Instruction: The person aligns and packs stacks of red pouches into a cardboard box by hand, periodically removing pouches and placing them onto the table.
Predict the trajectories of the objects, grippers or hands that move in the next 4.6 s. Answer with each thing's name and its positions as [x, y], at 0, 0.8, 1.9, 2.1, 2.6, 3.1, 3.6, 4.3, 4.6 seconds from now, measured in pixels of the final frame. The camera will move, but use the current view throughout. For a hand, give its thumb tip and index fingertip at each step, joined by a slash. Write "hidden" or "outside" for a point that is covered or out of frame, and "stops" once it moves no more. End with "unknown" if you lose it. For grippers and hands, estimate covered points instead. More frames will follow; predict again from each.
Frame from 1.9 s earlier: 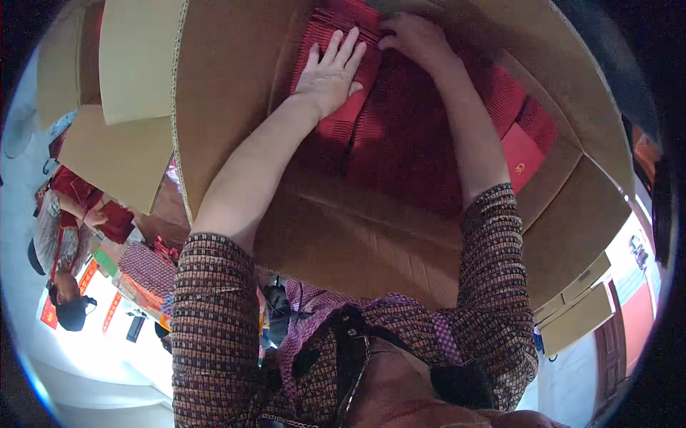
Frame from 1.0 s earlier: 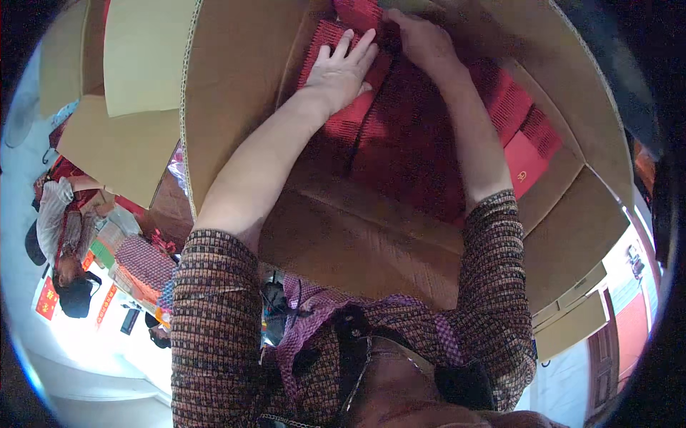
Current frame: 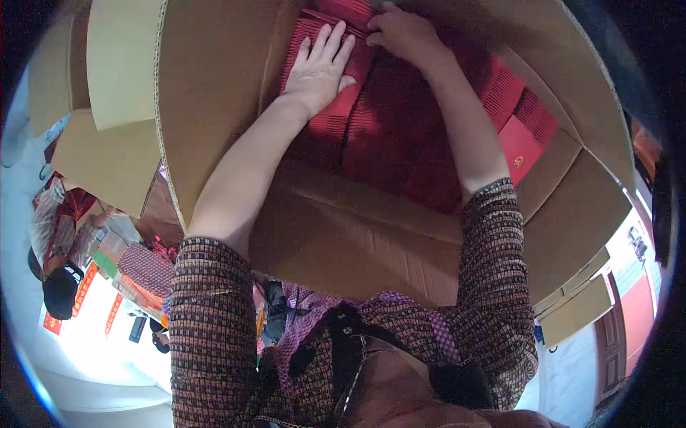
stack of red pouches with gold logo: [345, 11] [328, 7] [323, 7] [327, 8] [318, 8] [312, 9] [318, 8] [312, 14] outside
left hand: [352, 78]/[351, 36] [337, 72]/[335, 32] [335, 74]/[334, 33] [338, 74]/[334, 34] [335, 76]/[329, 38] [335, 74]/[328, 39] [333, 73]/[330, 35] [334, 76]/[329, 36] [334, 63]/[334, 31]
right hand: [376, 37]/[374, 31] [356, 28]/[355, 18] [350, 10]/[351, 7] [359, 14]/[363, 15] [350, 4]/[355, 5] outside/[351, 7] outside/[348, 11] [338, 28]/[343, 12] [356, 13]/outside

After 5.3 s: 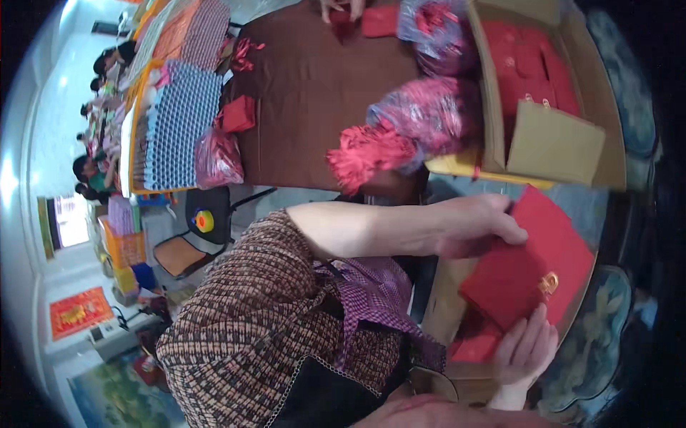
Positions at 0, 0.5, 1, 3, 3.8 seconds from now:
stack of red pouches with gold logo: [530, 262] [292, 106] [284, 112] [264, 105] [264, 105]
left hand: [526, 233]/[533, 223] [271, 103]/[277, 92] [268, 110]/[265, 106] [257, 80]/[251, 72] [510, 270]/[521, 259]
right hand: [523, 325]/[528, 317] [306, 85]/[321, 80] [290, 106]/[293, 102] [312, 141]/[316, 123] [534, 270]/[538, 265]

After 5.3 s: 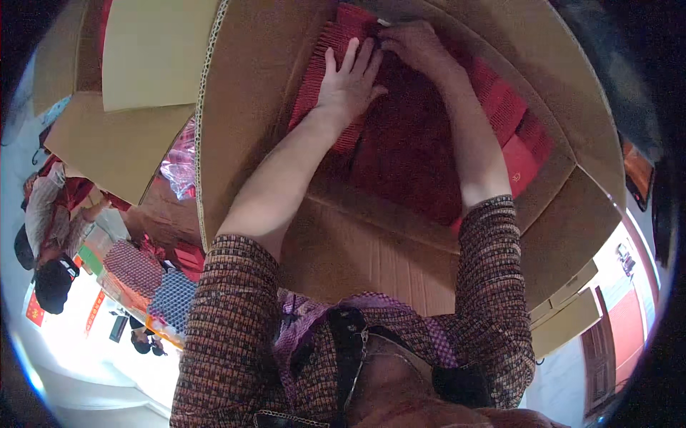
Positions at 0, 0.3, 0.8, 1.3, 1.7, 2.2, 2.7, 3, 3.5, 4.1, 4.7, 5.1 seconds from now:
stack of red pouches with gold logo: [358, 21] [358, 21] [357, 22] [360, 22] [353, 24] [361, 28] [359, 31] [363, 31] [359, 30] [357, 33] stops
right hand: [388, 43]/[383, 35] [387, 47]/[381, 34] [393, 38]/[384, 28] [392, 35]/[382, 32] [386, 45]/[382, 37] [383, 55]/[384, 39] [390, 51]/[387, 38] [386, 49]/[382, 42] [391, 36]/[385, 32] [392, 45]/[385, 34] [386, 68]/[378, 40] [393, 62]/[382, 42]

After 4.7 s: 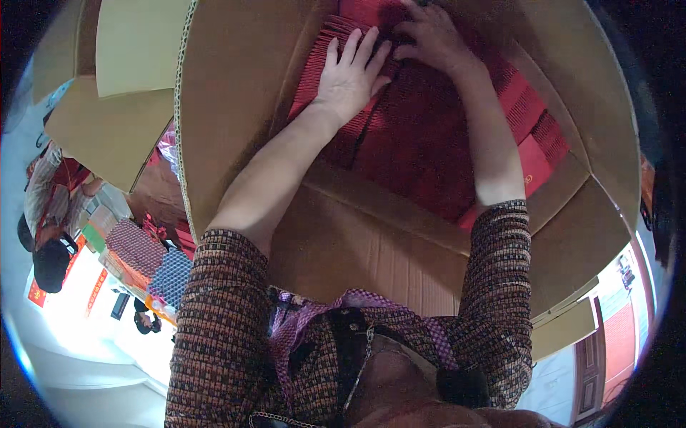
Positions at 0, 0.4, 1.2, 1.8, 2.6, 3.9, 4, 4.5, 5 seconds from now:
stack of red pouches with gold logo: [367, 15] [368, 16] [361, 23] [363, 21] outside [182, 321] [184, 323] [208, 294] [184, 201]
left hand: [386, 79]/[387, 44] [385, 81]/[383, 49] [383, 88]/[380, 60] [386, 79]/[382, 50] [401, 252]/[414, 208] [181, 319]/[179, 290] [186, 322]/[182, 293] [210, 306]/[207, 290] [233, 286]/[242, 272]
right hand: [400, 53]/[394, 24] [409, 48]/[398, 26] [408, 37]/[396, 28] [394, 45]/[390, 25] [415, 20]/outside [170, 332]/[171, 335] [169, 330]/[170, 333] [196, 300]/[192, 269] [182, 200]/[187, 195]

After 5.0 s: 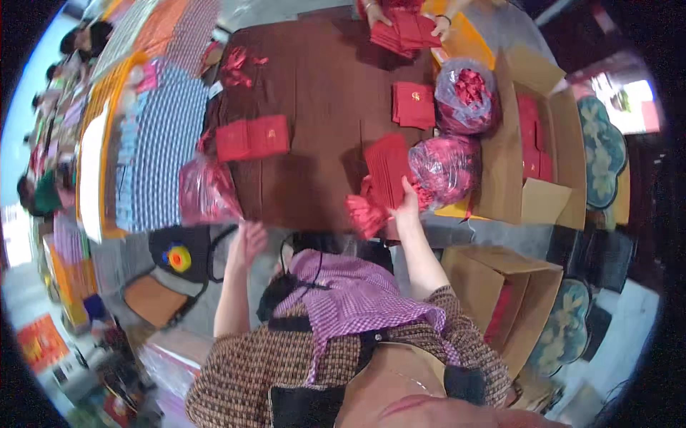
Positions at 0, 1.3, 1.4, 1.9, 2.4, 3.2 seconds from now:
stack of red pouches with gold logo: [389, 169] [326, 126] [323, 126] [319, 123] [328, 119] [335, 191]
left hand: [248, 223]/[259, 223] [251, 290]/[258, 300] [254, 275]/[260, 284] [263, 243]/[268, 251] [255, 239]/[263, 244] [251, 254]/[257, 246]
right hand: [406, 176]/[393, 171] [334, 127]/[342, 122] [332, 126]/[339, 123] [328, 125]/[332, 121] [337, 120]/[340, 115] [346, 198]/[347, 189]

